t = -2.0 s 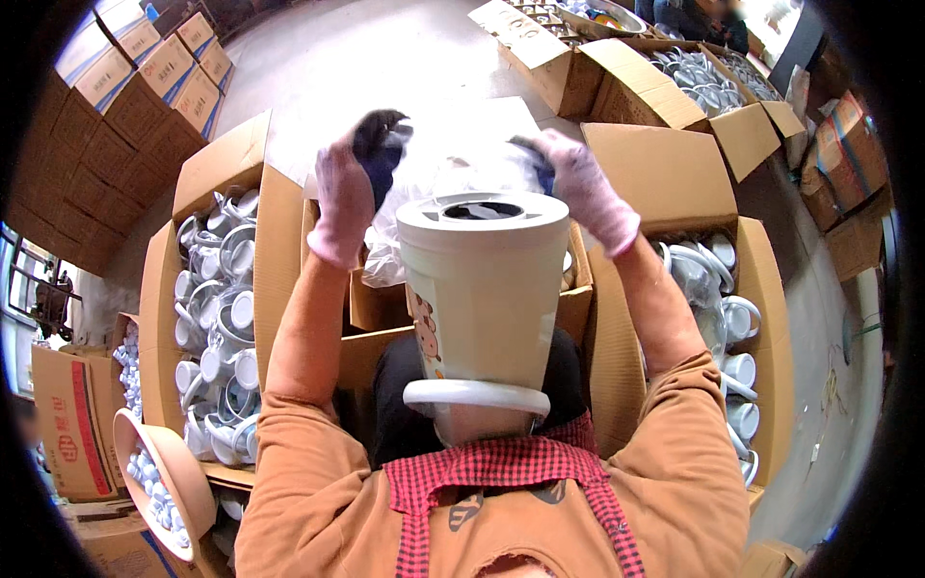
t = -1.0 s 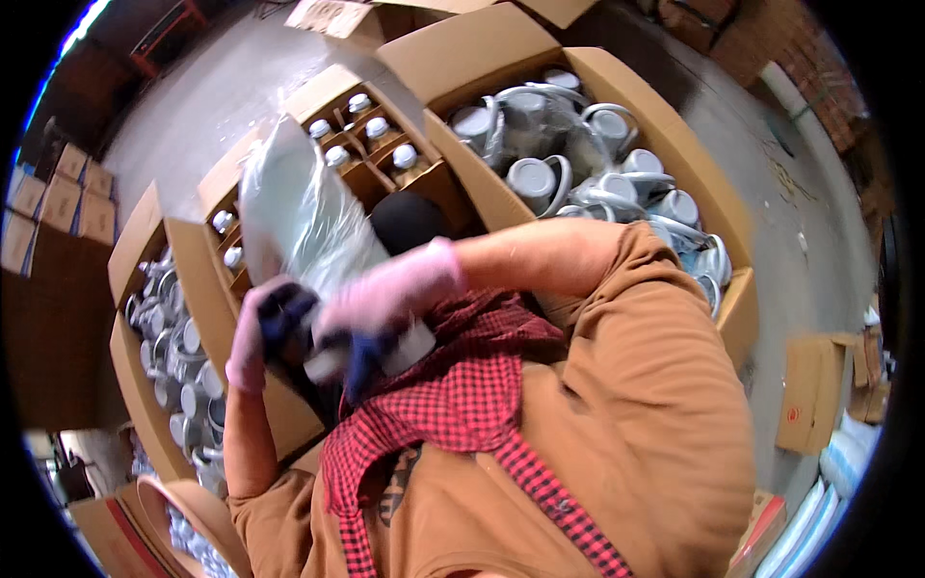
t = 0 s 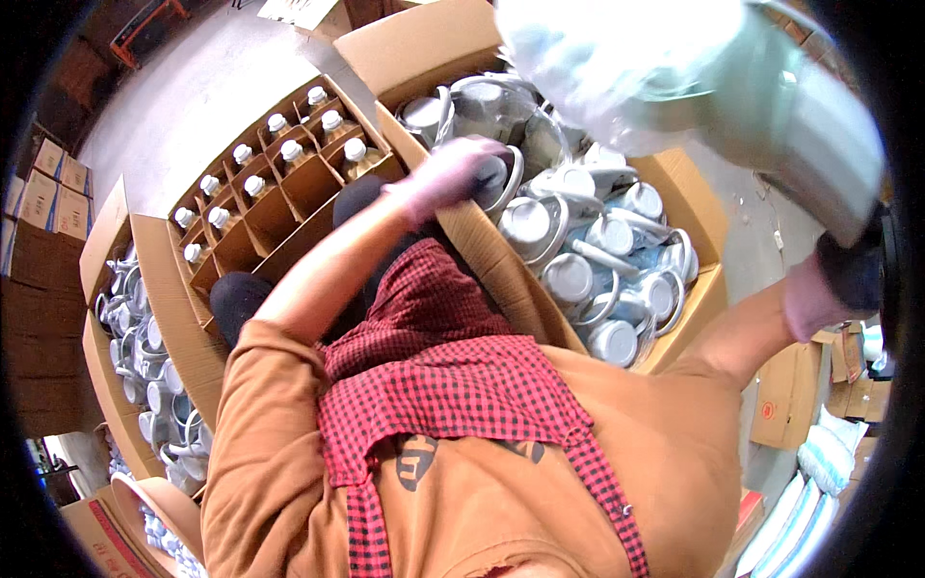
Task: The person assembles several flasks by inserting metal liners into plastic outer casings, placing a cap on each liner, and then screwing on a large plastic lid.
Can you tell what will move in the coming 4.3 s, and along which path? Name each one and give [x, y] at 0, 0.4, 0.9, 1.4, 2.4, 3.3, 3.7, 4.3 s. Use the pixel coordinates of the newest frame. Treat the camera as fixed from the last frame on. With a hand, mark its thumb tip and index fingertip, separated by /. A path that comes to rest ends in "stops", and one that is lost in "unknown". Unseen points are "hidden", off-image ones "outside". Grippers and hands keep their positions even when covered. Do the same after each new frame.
pale green flask with grey handle: [533, 113] [627, 139] [580, 133] [526, 148] hidden hidden hidden hidden
clear plastic bag: [485, 134] [584, 131] [548, 137] hidden hidden hidden hidden hidden
beige flask casing with bear print: [487, 181] [490, 171] [479, 175] [484, 182] [414, 127] [311, 208] [287, 192] [253, 215]
clear plastic bag: hidden hidden hidden hidden [409, 111] [230, 209] [88, 237] [233, 320]
left hand: [489, 164]/[501, 155] [488, 182]/[495, 178] [518, 188]/[516, 176] [532, 201]/[529, 194] [347, 114]/[376, 104] [205, 190]/[193, 154] [108, 180]/[104, 163] [262, 340]/[260, 337]

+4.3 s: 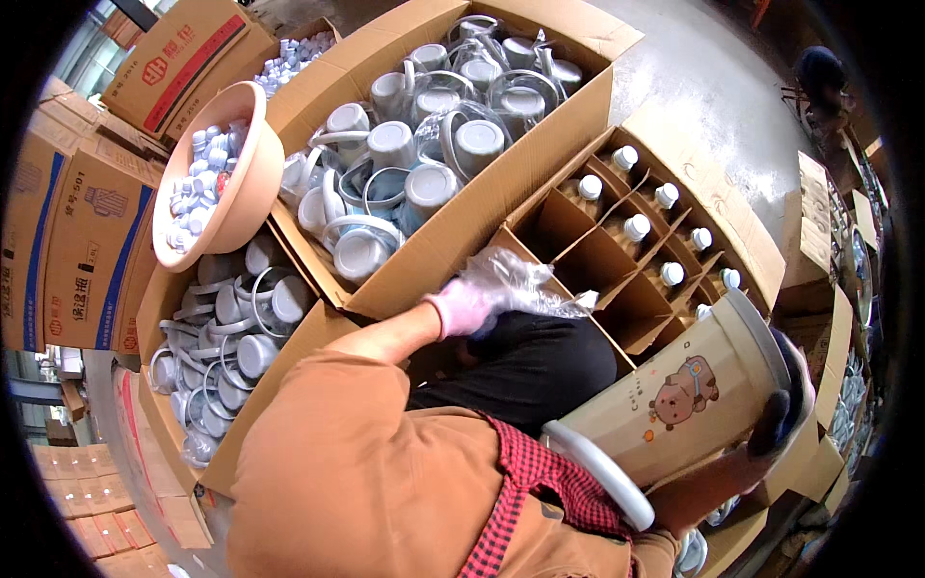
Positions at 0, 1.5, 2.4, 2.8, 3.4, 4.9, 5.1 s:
beige flask casing with bear print: [672, 407] [686, 394] [701, 414] stops
clear plastic bag: [523, 285] [471, 324] stops
large grey threaded plastic lid: [760, 344] [746, 322] [704, 203] [689, 258] [627, 261] [804, 242] [787, 349]
shiny silver flask liner: [695, 405] [695, 405] [695, 405] [681, 391] [750, 400] [752, 358] hidden
left hand: [499, 309]/[501, 301] [705, 203]/[748, 219] [654, 238]/[661, 236] [622, 230]/[628, 236] [647, 268]/[651, 256] [756, 227]/[789, 174] [782, 272]/[791, 291]
right hand: [783, 394]/[778, 335] [782, 369]/[772, 317] [672, 274]/[674, 264] [686, 374]/[698, 373] [780, 406]/[791, 402] [841, 343]/[837, 312] [812, 391]/[807, 335]

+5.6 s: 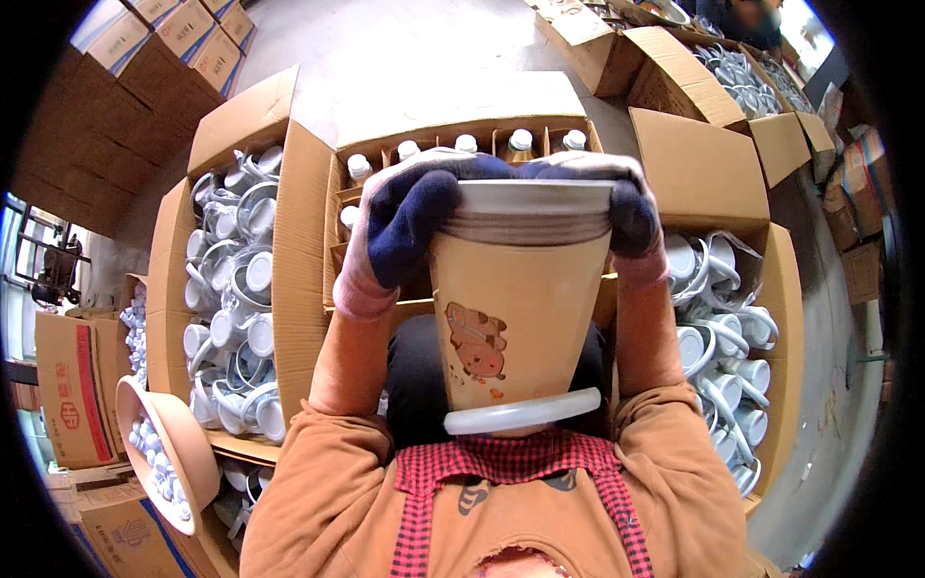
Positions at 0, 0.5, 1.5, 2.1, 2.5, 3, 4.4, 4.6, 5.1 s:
beige flask casing with bear print: [517, 318] [517, 318] [518, 336] [519, 301] [508, 321] [517, 313] [511, 327] [549, 304] [554, 304]
clear plastic bag: [364, 400] [364, 400] [364, 400] [364, 400] [364, 400] [364, 400] [364, 400] [364, 400] [357, 372]
large grey threaded plastic lid: [523, 205] [517, 210] [533, 217] [503, 178] [494, 209] [518, 205] [529, 178] [582, 148] [577, 155]
left hand: [450, 173]/[486, 167] [448, 189]/[483, 182] [500, 204]/[510, 162] [408, 127]/[469, 119] [405, 140]/[481, 162] [466, 209]/[477, 170] [496, 192]/[502, 172] [347, 298]/[337, 274] [338, 316]/[346, 308]
right hand: [614, 190]/[567, 162] [608, 207]/[559, 176] [617, 173]/[546, 184] [531, 185]/[516, 144] [524, 214]/[506, 178] [631, 131]/[547, 140] [593, 152]/[537, 160] [572, 147]/[547, 150] [593, 136]/[569, 131]

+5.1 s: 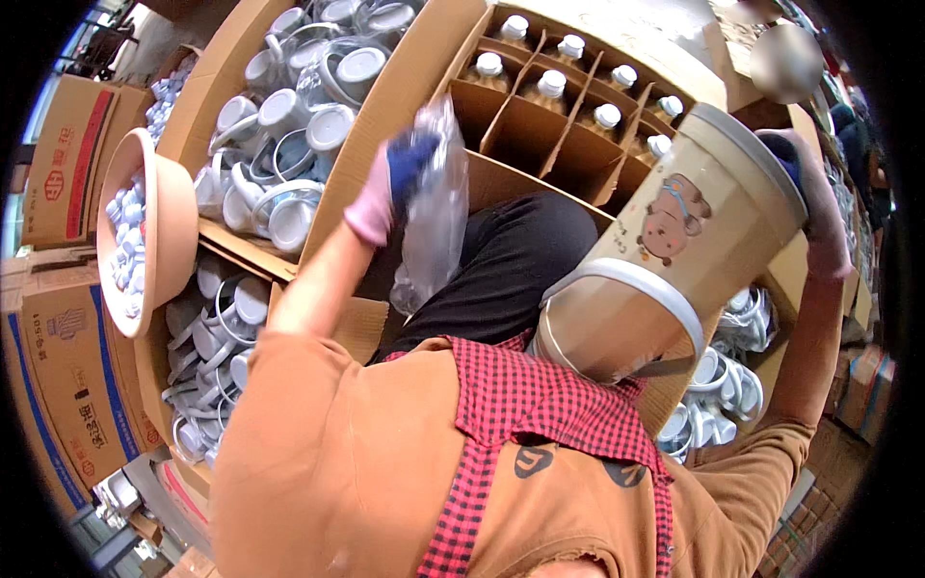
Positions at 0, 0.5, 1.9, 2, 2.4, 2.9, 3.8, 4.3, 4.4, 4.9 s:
beige flask casing with bear print: [665, 253] [677, 247] [661, 234] [661, 234] [661, 234] [661, 234] [613, 263] [628, 234] [694, 199] [672, 154]
clear plastic bag: [432, 210] [451, 65] hidden hidden [792, 77] [770, 108] [636, 213] [549, 219] [602, 211] [650, 153]
left hand: [433, 145]/[443, 143] [462, 45]/[468, 27] unknown
right hand: [768, 153]/[752, 135] [758, 152]/[743, 140] [769, 29]/[752, 47] [767, 25]/[757, 52] [791, 114]/[806, 112] [771, 167]/[776, 149] [594, 416]/[608, 353] [816, 336]/[801, 331] [870, 334]/[879, 307] [868, 222]/[853, 210]

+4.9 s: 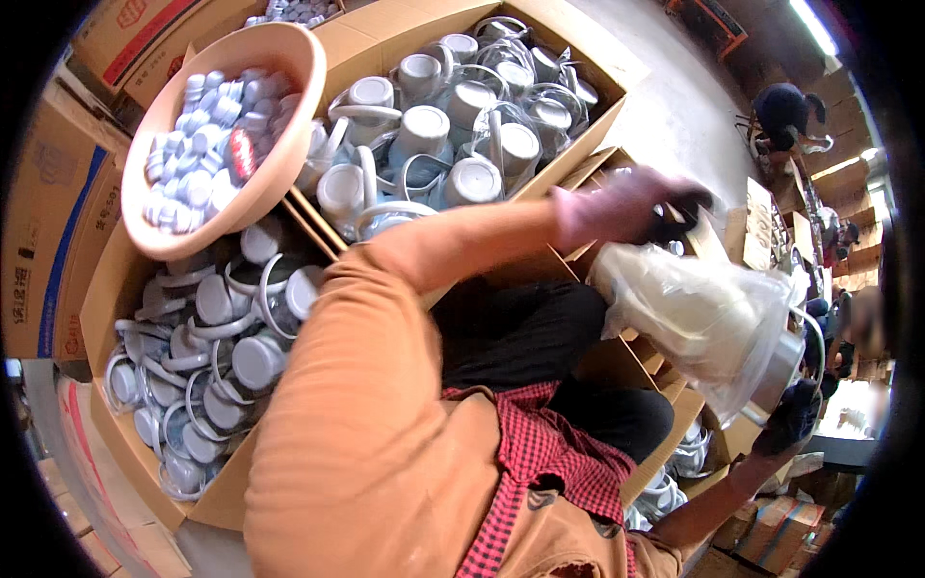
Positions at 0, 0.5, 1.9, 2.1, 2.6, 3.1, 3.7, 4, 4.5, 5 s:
beige flask casing with bear print: [701, 325] [679, 350] [587, 55] [563, 87] [478, 80] [514, 80] [514, 80] [514, 80] hidden hidden
clear plastic bag: [691, 321] [669, 343] [546, 31] [527, 78] [467, 87] hidden hidden hidden hidden hidden
pale green flask casing with cartoon print: [470, 107] [457, 115] [360, 234] [346, 252] [355, 245] [406, 191] [733, 377] [649, 358] [661, 367] [661, 367]
clear plastic bag: hidden hidden [411, 187] [392, 207] [394, 208] [453, 166] [770, 371] [669, 335] [740, 286] hidden
left hand: [684, 218]/[706, 205] [482, 92]/[484, 75] [198, 335]/[198, 338] [179, 354]/[181, 370] [187, 349]/[188, 353] [205, 282]/[187, 264] [579, 419]/[587, 413] [614, 398]/[604, 405] [735, 254]/[743, 245] [510, 277]/[523, 281]
right hand: [809, 391]/[801, 384] [767, 418]/[775, 407] [737, 110]/[734, 100] [692, 91]/[687, 88] [503, 82]/[496, 75] [601, 156]/[578, 143] [823, 365]/[824, 345] [742, 297]/[736, 277] [735, 327]/[728, 312] [754, 341]/[758, 323]

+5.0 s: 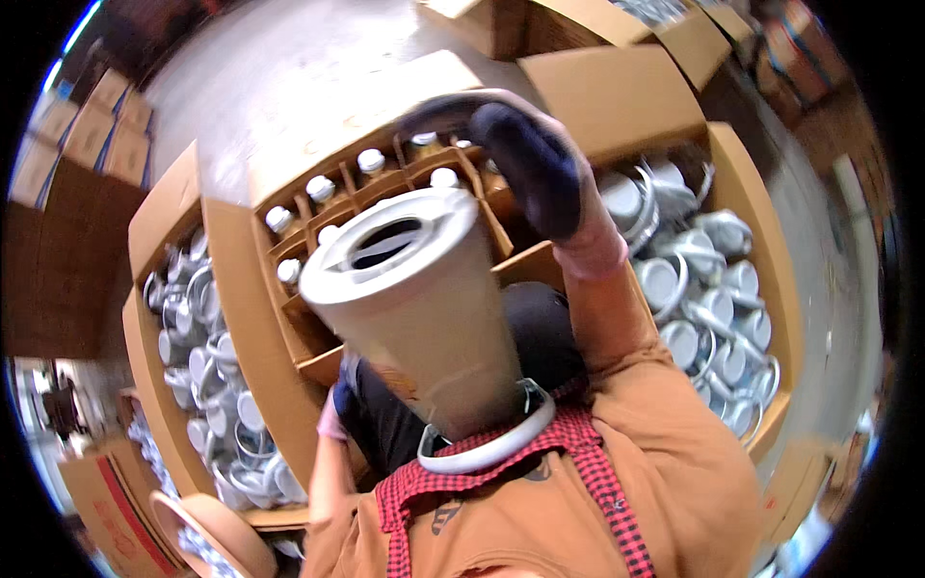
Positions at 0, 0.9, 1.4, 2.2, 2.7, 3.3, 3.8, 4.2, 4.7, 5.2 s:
large grey threaded plastic lid: [390, 246] [367, 270] [383, 268] [423, 184] [408, 189] [532, 125] [512, 157] [317, 167] [248, 209] [361, 235]
shiny silver flask liner: [292, 275] [292, 275] [300, 271] [311, 267] [200, 255] [365, 144] [420, 237] [410, 247] [396, 261] [381, 276]
left hand: [360, 368]/[367, 358] [191, 351]/[265, 263] [244, 312]/[307, 228] [320, 251]/[308, 238] [135, 261]/[133, 256] [259, 92]/[253, 38] [400, 231]/[415, 207] [295, 240]/[242, 169] [349, 374]/[197, 274] [309, 296]/[322, 215]
right hand: [452, 160]/[417, 144] [411, 251]/[384, 207] [463, 243]/[404, 177] [449, 155]/[445, 161] [416, 202]/[403, 181] [522, 74]/[488, 51] [550, 111]/[528, 89] [414, 108]/[421, 16] [335, 260]/[266, 167] [423, 187]/[366, 155]

